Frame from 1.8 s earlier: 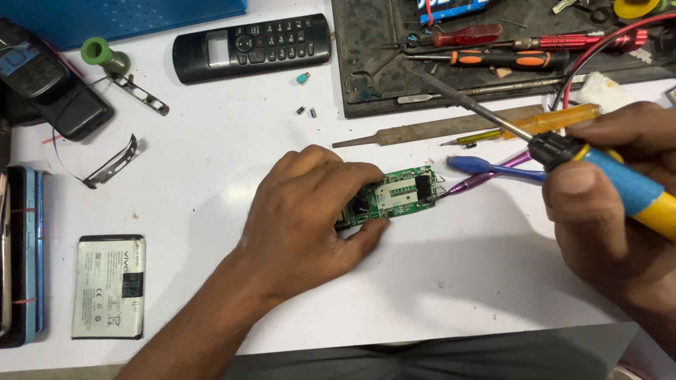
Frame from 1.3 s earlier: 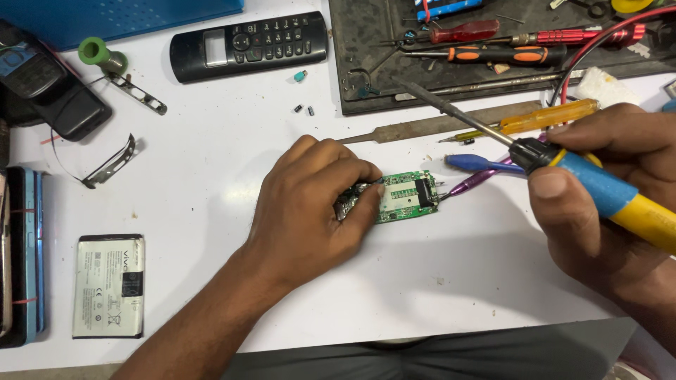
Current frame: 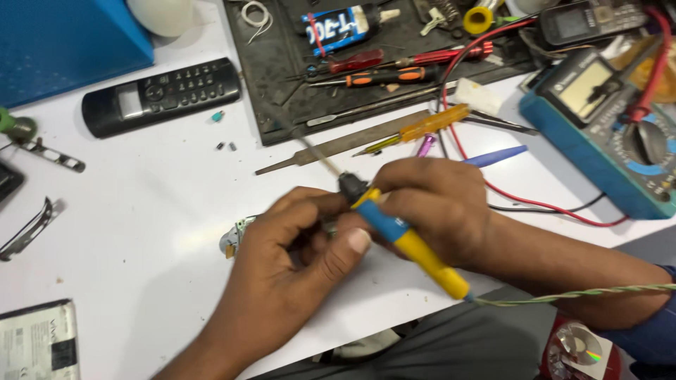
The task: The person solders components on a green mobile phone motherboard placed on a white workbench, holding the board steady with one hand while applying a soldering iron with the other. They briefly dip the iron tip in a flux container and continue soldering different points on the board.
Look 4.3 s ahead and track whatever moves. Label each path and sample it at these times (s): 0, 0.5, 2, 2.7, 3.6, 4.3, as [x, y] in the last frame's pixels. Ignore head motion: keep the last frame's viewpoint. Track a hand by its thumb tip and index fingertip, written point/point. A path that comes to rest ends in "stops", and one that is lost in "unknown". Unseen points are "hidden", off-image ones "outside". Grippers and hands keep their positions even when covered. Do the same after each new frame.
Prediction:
yellow and blue soldering iron: [370, 209] [314, 192] [319, 210] [315, 216] [327, 211] [327, 215]
round jar of amber flux: [650, 65] [650, 65] [647, 81] hidden [335, 100] [334, 98]
orange and black screwdriver: [375, 77] [375, 77] [375, 77] [375, 77] [402, 80] [387, 8]
blue plastic brush: [465, 164] [444, 169] stops
left hand: [356, 243]/[354, 227] [318, 205]/[338, 190] [324, 222]/[353, 209] [317, 226]/[347, 214] [333, 223]/[361, 207] [331, 230]/[359, 210]
right hand: [370, 224]/[381, 204] [334, 209]/[337, 175] [647, 111]/[655, 35] unknown

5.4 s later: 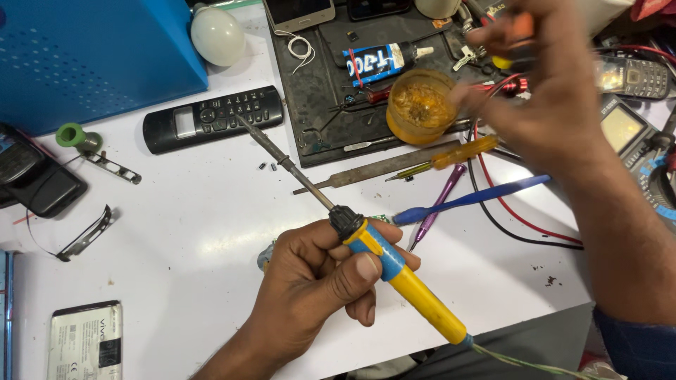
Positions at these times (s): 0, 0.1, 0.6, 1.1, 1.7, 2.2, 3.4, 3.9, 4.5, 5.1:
yellow and blue soldering iron: [364, 240] [363, 241] [357, 248] [355, 249] [355, 248] [353, 248] [346, 263] [345, 327] [357, 317] [362, 315]
orange and black screwdriver: [512, 32] [572, 28] [508, 50] [494, 62] [486, 63] [482, 66] [528, 56] [457, 263] [443, 265] [443, 266]
left hand: [369, 256]/[392, 233] [369, 259]/[392, 236] [361, 264]/[387, 241] [361, 265]/[384, 242] [361, 263]/[385, 243] [359, 265]/[383, 244] [352, 285]/[373, 260] [359, 346]/[369, 320] [370, 335]/[376, 310] [375, 329]/[383, 307]
right hand: [457, 96]/[499, 26] [512, 44]/[531, 24] [518, 40]/[501, 45] [503, 55]/[495, 49] [489, 60]/[488, 53] [483, 67]/[481, 58] [555, 61]/[533, 66] [460, 265]/[471, 236] [448, 278]/[446, 249] [461, 283]/[445, 261]

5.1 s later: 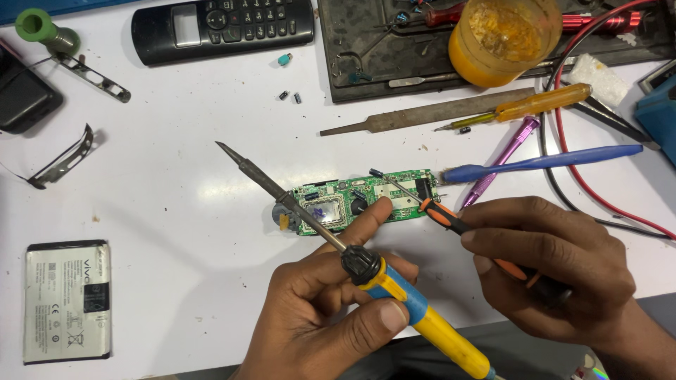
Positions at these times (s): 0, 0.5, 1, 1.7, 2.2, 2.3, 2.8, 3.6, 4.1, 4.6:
yellow and blue soldering iron: [381, 282] [383, 282] [381, 283] [374, 283] [364, 248] [375, 240] [481, 176] [601, 156] [624, 169] [629, 199]
orange and black screwdriver: [481, 239] [480, 238] [478, 245] [664, 119] [577, 62] [540, 84] stops
left hand: [397, 300]/[404, 275] [397, 302]/[405, 287] [398, 303]/[405, 290] [387, 304]/[394, 286] [378, 266]/[391, 245] [392, 262]/[407, 238] [505, 206]/[510, 199] [527, 268]/[510, 263] [358, 153]/[359, 130] [366, 187]/[376, 165]
right hand: [489, 258]/[479, 233] [490, 257]/[476, 232] [492, 257]/[477, 243] [634, 144]/[647, 125] [583, 112]/[571, 38] [582, 121]/[595, 35] [488, 226]/[541, 167] [642, 179]/[628, 164] [670, 160]/[615, 175] [673, 202]/[615, 225]

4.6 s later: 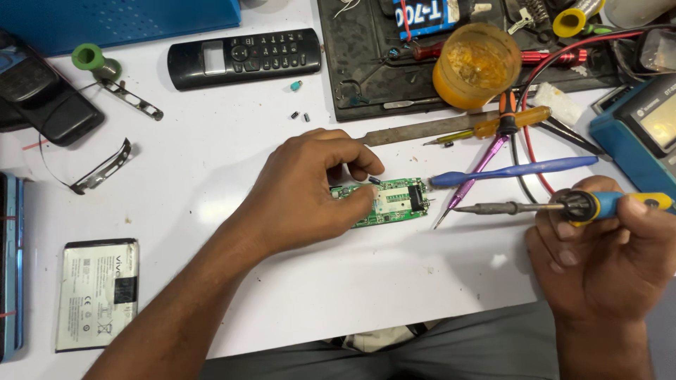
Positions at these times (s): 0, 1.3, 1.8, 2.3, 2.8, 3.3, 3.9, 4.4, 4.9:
yellow and blue soldering iron: [597, 206] [533, 214] [556, 228] [539, 243] [556, 225] [534, 245] [526, 241] [524, 240] [522, 232]
left hand: [364, 196]/[372, 177] [357, 158]/[347, 160] [368, 161]/[357, 168] stops
right hand: [634, 208]/[586, 229] [546, 220]/[573, 210] [568, 249]/[575, 250] [568, 232]/[573, 237] [573, 236]/[571, 241] [535, 261]/[566, 233] [512, 263]/[526, 249] [517, 268]/[519, 257] [499, 254]/[497, 249]

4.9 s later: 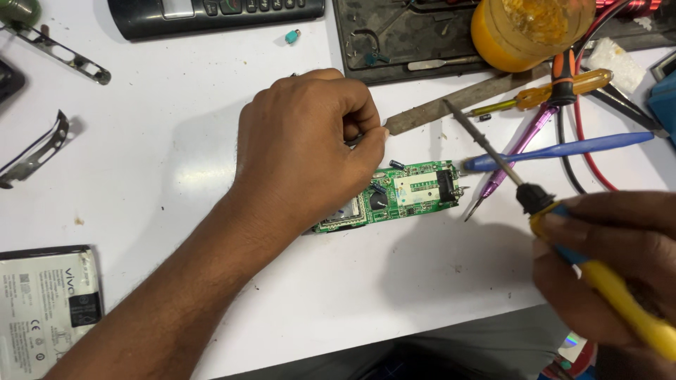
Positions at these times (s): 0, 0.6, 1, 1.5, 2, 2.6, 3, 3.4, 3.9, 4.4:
yellow and blue soldering iron: [552, 218] [538, 237] [578, 211] [592, 193] [580, 199] [582, 189] [584, 186] [589, 184] [570, 205] [662, 191]
right hand: [522, 241]/[525, 238] [537, 247]/[538, 232] [597, 219]/[612, 200] [621, 208]/[611, 192] [621, 203]/[606, 186] [597, 203]/[609, 188] [617, 199]/[605, 186] [615, 194]/[605, 184] [621, 199]/[601, 186] outside/[649, 184]

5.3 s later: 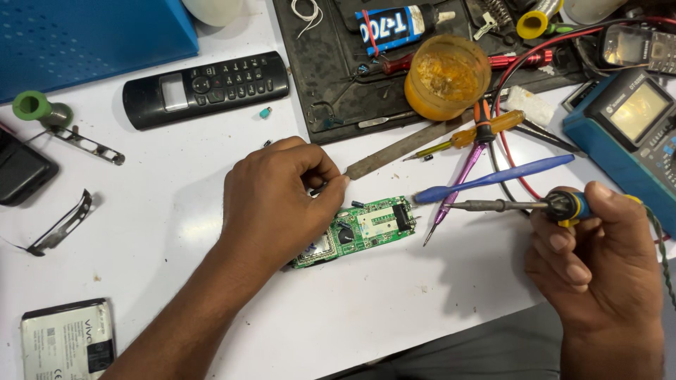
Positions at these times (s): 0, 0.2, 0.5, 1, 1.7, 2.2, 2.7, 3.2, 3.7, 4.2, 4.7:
yellow and blue soldering iron: [574, 206] [572, 208] [575, 210] [588, 229] [539, 280] [538, 276] [535, 277] [543, 267] [555, 261] [546, 274] [553, 265]
green phone circuit board: [345, 232] [345, 232] [345, 232] [345, 232] [353, 229] [356, 227] stops
left hand: [340, 183]/[328, 189] [338, 183]/[329, 190] [341, 183]/[331, 189] [342, 203]/[338, 191] [350, 207]/[350, 204] [355, 199]/[354, 203] [355, 195]/[352, 199] [359, 189]/[351, 200] [360, 188]/[351, 200] [361, 195]/[356, 193] [360, 188]/[354, 202]
right hand: [606, 188]/[566, 213] [602, 191]/[563, 211] [605, 194]/[563, 211] [612, 246]/[582, 227] [530, 281]/[540, 247] [533, 281]/[542, 246] [520, 281]/[537, 260] [551, 276]/[553, 254] [564, 268]/[556, 252] [545, 291]/[559, 255] [557, 278]/[557, 250]

